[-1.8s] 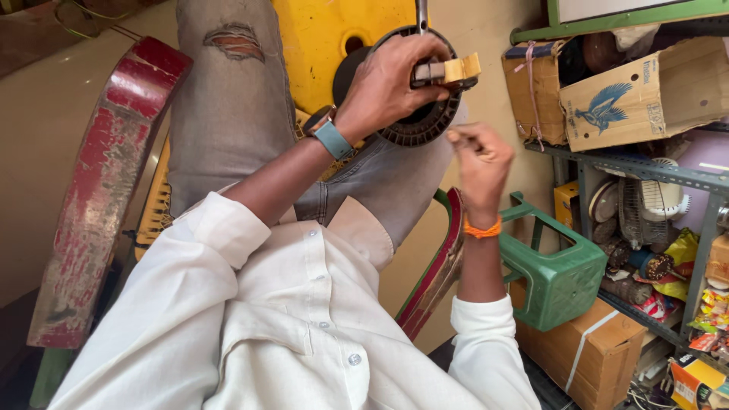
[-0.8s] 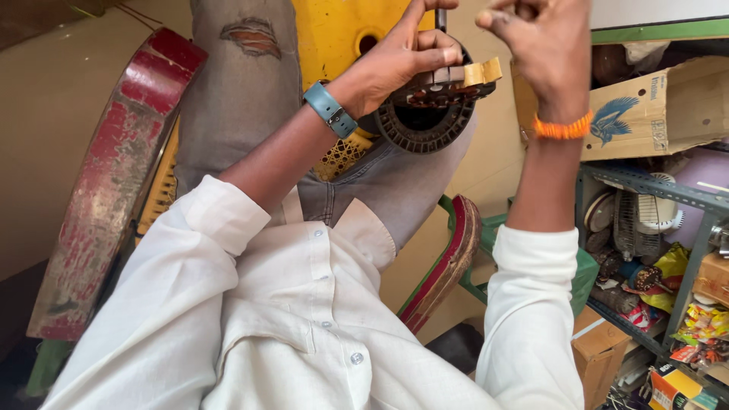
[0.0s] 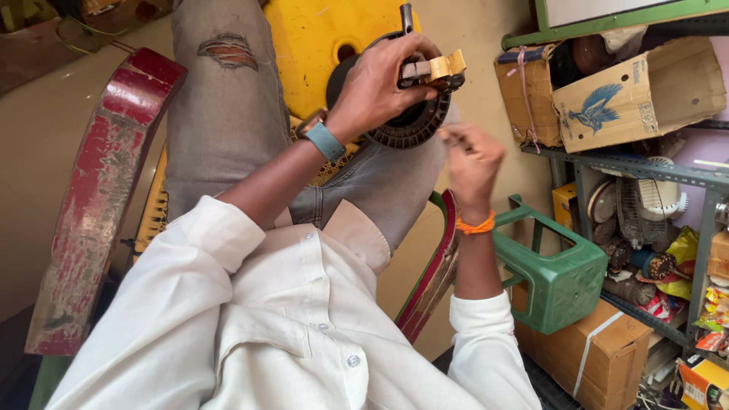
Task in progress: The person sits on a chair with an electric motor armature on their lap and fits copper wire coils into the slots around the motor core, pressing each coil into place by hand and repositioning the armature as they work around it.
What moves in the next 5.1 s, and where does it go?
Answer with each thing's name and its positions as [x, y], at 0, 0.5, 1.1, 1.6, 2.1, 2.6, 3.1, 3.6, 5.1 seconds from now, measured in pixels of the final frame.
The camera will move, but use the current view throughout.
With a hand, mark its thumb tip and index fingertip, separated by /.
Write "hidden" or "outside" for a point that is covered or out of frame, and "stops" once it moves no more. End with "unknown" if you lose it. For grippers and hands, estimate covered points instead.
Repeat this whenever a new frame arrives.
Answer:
motor armature with metal shaft: [421, 73] [423, 70] [423, 88] [420, 78] [426, 69] [425, 77] [427, 85] [428, 76] [426, 85]
thin copper wire: [439, 129] [470, 42] [452, 64] [414, 134] [483, 80] [445, 37] [469, 78] [429, 131] [456, 99]
left hand: [436, 94]/[432, 50] [433, 87]/[422, 59] [427, 63]/[422, 4] [431, 59]/[438, 27] [436, 84]/[426, 55] [448, 93]/[430, 45] [434, 59]/[434, 13] [437, 102]/[445, 48] [431, 56]/[423, 26]
right hand: [444, 127]/[444, 127] [471, 31]/[478, 37] [466, 56]/[468, 59] [419, 136]/[423, 138] [488, 79]/[491, 81] [460, 25]/[457, 26] [474, 65]/[479, 73] [432, 131]/[434, 131] [466, 87]/[464, 93]

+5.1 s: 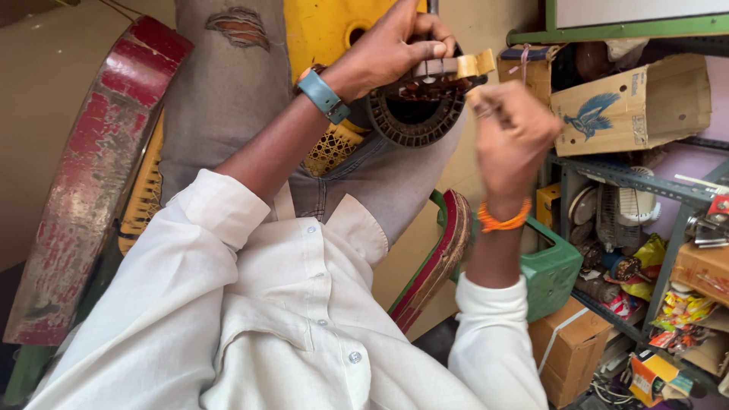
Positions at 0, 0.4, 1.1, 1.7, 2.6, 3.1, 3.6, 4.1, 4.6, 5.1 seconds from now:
motor armature with metal shaft: [436, 76] [442, 69] [441, 63] [440, 80] [435, 63] [441, 59] [443, 55] [445, 72] [443, 77] [427, 77]
thin copper wire: [469, 96] [432, 122] [489, 38] [495, 42] [439, 121] [482, 124] [516, 30] [490, 39] [455, 19] [479, 71]
left hand: [444, 47]/[440, 13] [448, 78]/[456, 32] [452, 81]/[450, 48] [448, 52]/outside [454, 39]/[460, 22] [450, 73]/[451, 39] [449, 73]/[450, 44] [456, 88]/[453, 61] [462, 87]/[455, 32] [433, 49]/[440, 9]
right hand: [481, 84]/[478, 90] [437, 123]/[438, 123] [490, 27]/[499, 32] [510, 40]/[509, 45] [441, 121]/[444, 123] [483, 122]/[489, 128] [519, 18]/[526, 29] [498, 30]/[503, 34] [453, 16]/[467, 20] [484, 70]/[491, 77]

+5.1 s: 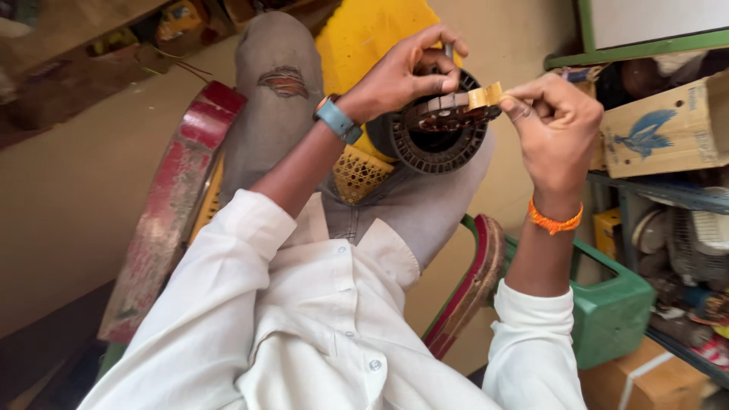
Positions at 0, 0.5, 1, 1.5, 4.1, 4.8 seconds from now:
motor armature with metal shaft: [451, 109] [432, 95] [443, 65] [443, 66] [425, 82] [433, 87]
thin copper wire: [500, 100] [440, 116] [406, 126] [433, 125] hidden [410, 122]
left hand: [455, 85]/[459, 48] [432, 75]/[447, 61] [453, 81]/[457, 36] [447, 78]/[453, 42] unknown
right hand: [505, 100]/[513, 105] [431, 150]/[437, 156] [409, 131]/[410, 124] [437, 132]/[438, 123] [422, 150]/[419, 143] [410, 127]/[413, 123]

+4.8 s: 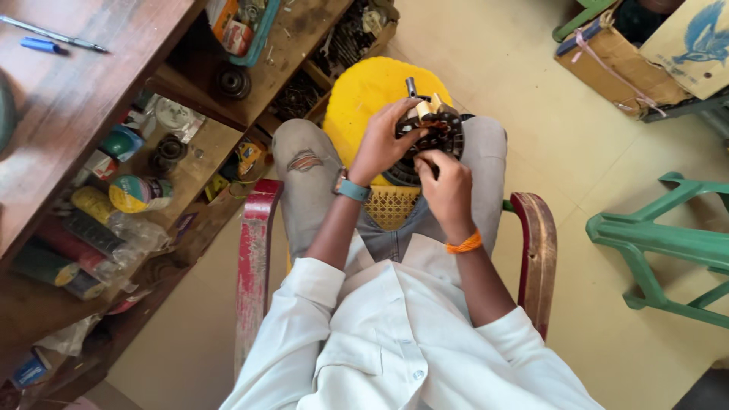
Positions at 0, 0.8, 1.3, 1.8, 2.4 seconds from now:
thin copper wire: [417, 157] [459, 138] hidden hidden [437, 124]
left hand: [426, 133]/[420, 99] [431, 134]/[422, 107] [427, 136]/[416, 111] [407, 95]/[397, 63] [419, 120]/[415, 62]
right hand: [418, 161]/[421, 157] [471, 136]/[461, 146] [454, 90]/[455, 92] [414, 63]/[424, 59] [441, 123]/[449, 125]

